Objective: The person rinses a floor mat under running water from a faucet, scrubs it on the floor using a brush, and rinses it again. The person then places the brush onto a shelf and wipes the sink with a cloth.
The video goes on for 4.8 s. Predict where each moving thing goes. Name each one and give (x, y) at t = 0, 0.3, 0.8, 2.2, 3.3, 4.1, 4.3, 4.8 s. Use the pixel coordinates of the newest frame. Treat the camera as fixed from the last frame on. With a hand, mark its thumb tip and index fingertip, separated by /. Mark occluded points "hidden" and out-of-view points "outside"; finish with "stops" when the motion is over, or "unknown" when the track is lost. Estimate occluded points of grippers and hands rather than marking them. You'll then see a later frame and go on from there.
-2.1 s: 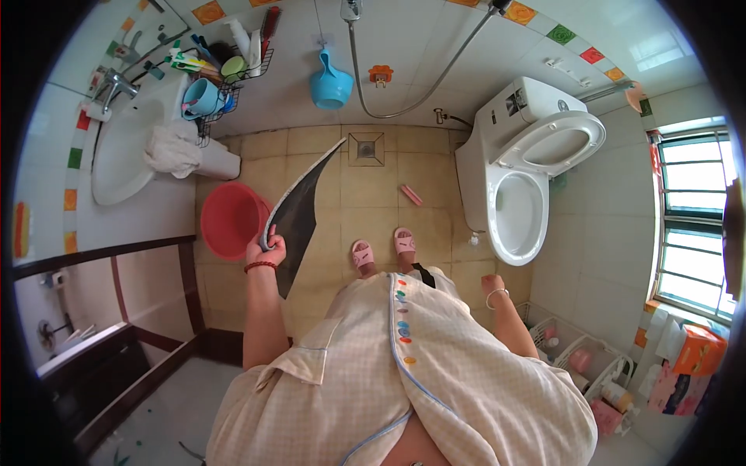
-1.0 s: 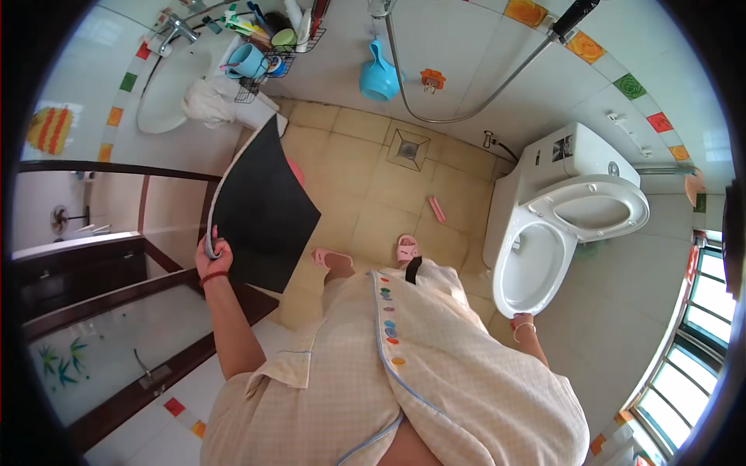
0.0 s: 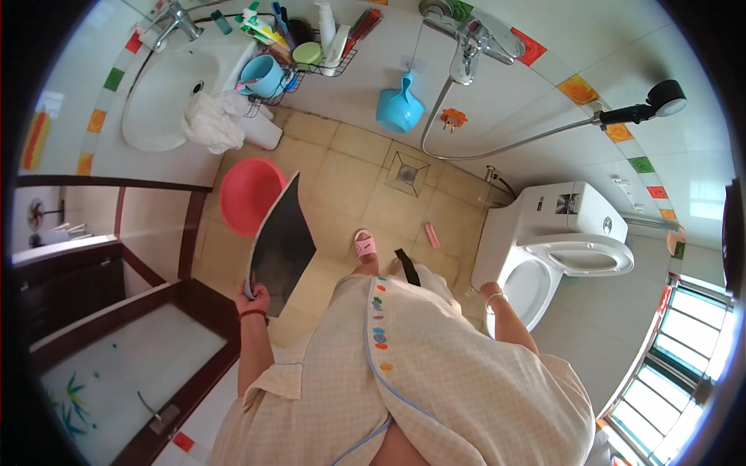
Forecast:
cartoon floor mat with black backing: (281, 245) (296, 235) (312, 217) (337, 212) (410, 215) (359, 196) (358, 200) (370, 228)
left hand: (242, 278)/(248, 271) (264, 256)/(267, 252) (275, 238)/(279, 232) (292, 214)/(295, 210) (366, 187)/(360, 182) (330, 168)/(324, 158) (331, 175)/(324, 168) (358, 211)/(351, 199)
right hand: (482, 295)/(485, 295) (473, 305)/(476, 306) (472, 281)/(470, 282) (472, 325)/(474, 322) (467, 332)/(464, 332) (463, 334)/(461, 336) (468, 328)/(466, 329) (461, 348)/(460, 348)

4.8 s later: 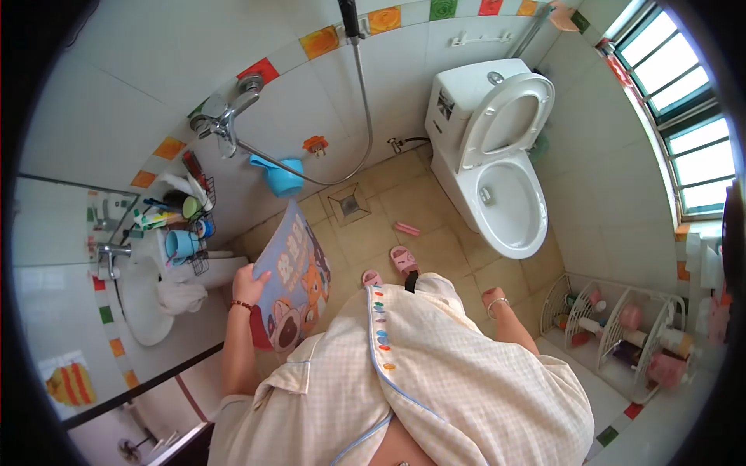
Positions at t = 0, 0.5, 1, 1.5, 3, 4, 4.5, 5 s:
cartoon floor mat with black backing: (291, 280) (312, 263) (311, 255) (300, 255) (342, 261) (279, 317) (266, 334) (253, 329)
left hand: (271, 277)/(264, 273) (291, 263)/(285, 257) (290, 253)/(283, 243) (277, 259)/(271, 246) (272, 309)/(251, 305) (237, 333)/(233, 333) (210, 355)/(211, 356) (199, 360)/(200, 362)
right hand: (485, 295)/(485, 295) (481, 305)/(481, 305) (478, 310)/(479, 309) (466, 274)/(467, 273) (319, 271)/(312, 267) (364, 254)/(367, 253) (398, 281)/(404, 283) (374, 283)/(380, 285)

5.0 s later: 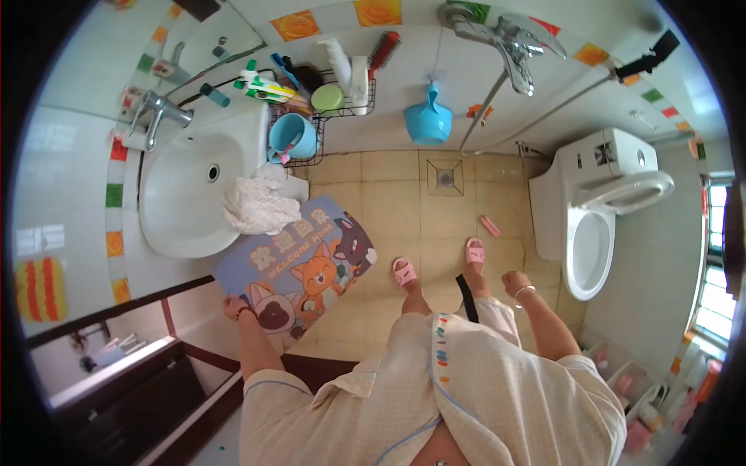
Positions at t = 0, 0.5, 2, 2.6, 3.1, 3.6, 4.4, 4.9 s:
cartoon floor mat with black backing: (296, 268) (323, 250) stops
pink scrub brush: (491, 226) (491, 226) (490, 223) (513, 257) (547, 328) (557, 411) (571, 384) (573, 376)
left hand: (230, 291)/(230, 295) (279, 304)/(274, 313) (473, 301)/(461, 302) (472, 308)/(459, 306) (477, 306)/(468, 299) (529, 257)/(521, 251) (567, 334)/(562, 328) (556, 328)/(551, 325)
right hand: (506, 278)/(507, 281) (515, 313)/(517, 312) (494, 231)/(499, 227) (517, 248)/(515, 249) (550, 325)/(550, 331) (563, 409)/(560, 413) (574, 383)/(569, 385) (575, 381)/(574, 378)

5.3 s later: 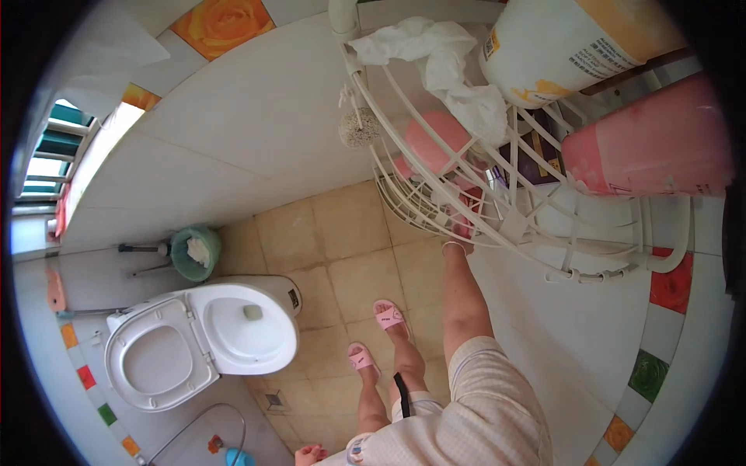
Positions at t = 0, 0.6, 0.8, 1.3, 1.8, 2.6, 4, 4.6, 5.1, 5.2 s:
pink scrub brush: (465, 221) (442, 222) stops
small white pump bottle: (441, 207) (414, 218) (412, 204) (390, 200) (406, 197) (432, 194) stops
left hand: (318, 447)/(319, 448) (331, 446)/(333, 447) (334, 439)/(337, 439) (336, 442)/(340, 444) (337, 442)/(341, 443) (357, 460)/(357, 458) outside outside outside/(300, 464) (300, 459)/(300, 456)
right hand: (460, 216)/(464, 217) (428, 218)/(425, 224) (426, 209)/(414, 214) (396, 197)/(394, 183) (424, 194)/(434, 188) (435, 289)/(443, 286) (245, 428)/(245, 423) (320, 448)/(328, 440) (320, 374)/(327, 361) (315, 348)/(322, 329)

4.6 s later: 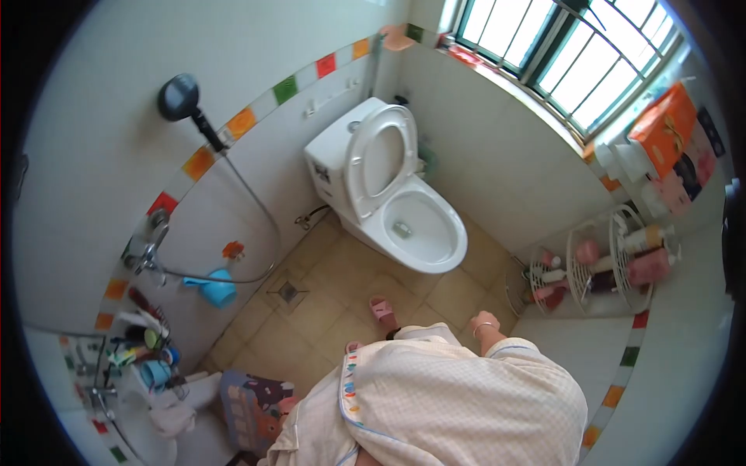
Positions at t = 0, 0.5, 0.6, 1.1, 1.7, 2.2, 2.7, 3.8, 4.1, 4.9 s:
chrome shower faucet lever: (145, 245) (145, 245) (145, 245) (145, 245) (145, 245) (145, 245) (146, 239) (155, 229) (155, 229) (139, 255)
left hand: (297, 401)/(296, 398) (338, 346)/(334, 344) (358, 338)/(354, 336) (351, 369)/(347, 368) (346, 396)/(336, 397) (362, 427)/(353, 431) (342, 409)/(339, 413) (354, 423)/(354, 424) stops
right hand: (475, 316)/(479, 317) (510, 279)/(515, 278) (516, 268)/(522, 265) (496, 250)/(496, 242) (497, 246)/(486, 242) (405, 250)/(404, 240) (141, 246)/(127, 241) (191, 292)/(191, 294) (188, 291)/(190, 292) (158, 277)/(134, 275)

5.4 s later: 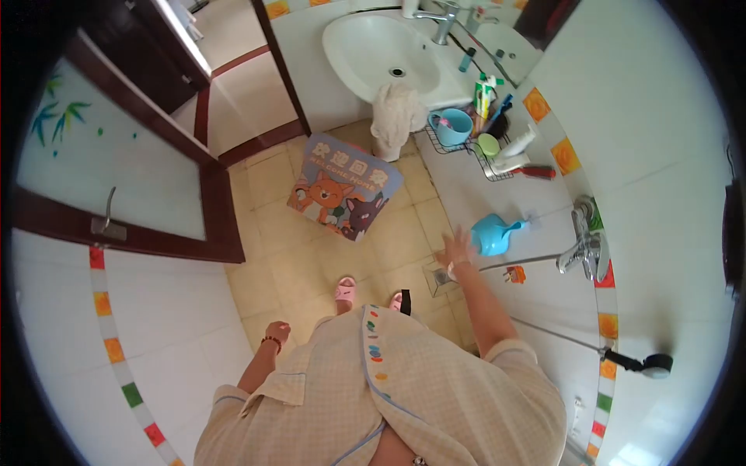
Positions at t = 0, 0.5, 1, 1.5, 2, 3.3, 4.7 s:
cartoon floor mat with black backing: (343, 188) (343, 188) (343, 188) (343, 188) (343, 188) (342, 184) (349, 174)
white cloth: (396, 114) (389, 119) (395, 118) (408, 125) (410, 113) hidden hidden
left hand: (289, 327)/(289, 327) (307, 389)/(309, 390) (311, 390)/(315, 391) (290, 337)/(294, 339) (340, 384)/(344, 386) (375, 361)/(381, 360) (420, 356)/(422, 355)
right hand: (440, 256)/(447, 235) (380, 120)/(381, 87) (391, 115)/(387, 87) (386, 107)/(385, 88) (386, 90)/(388, 76) (303, 199)/(301, 195) (328, 231)/(325, 233)

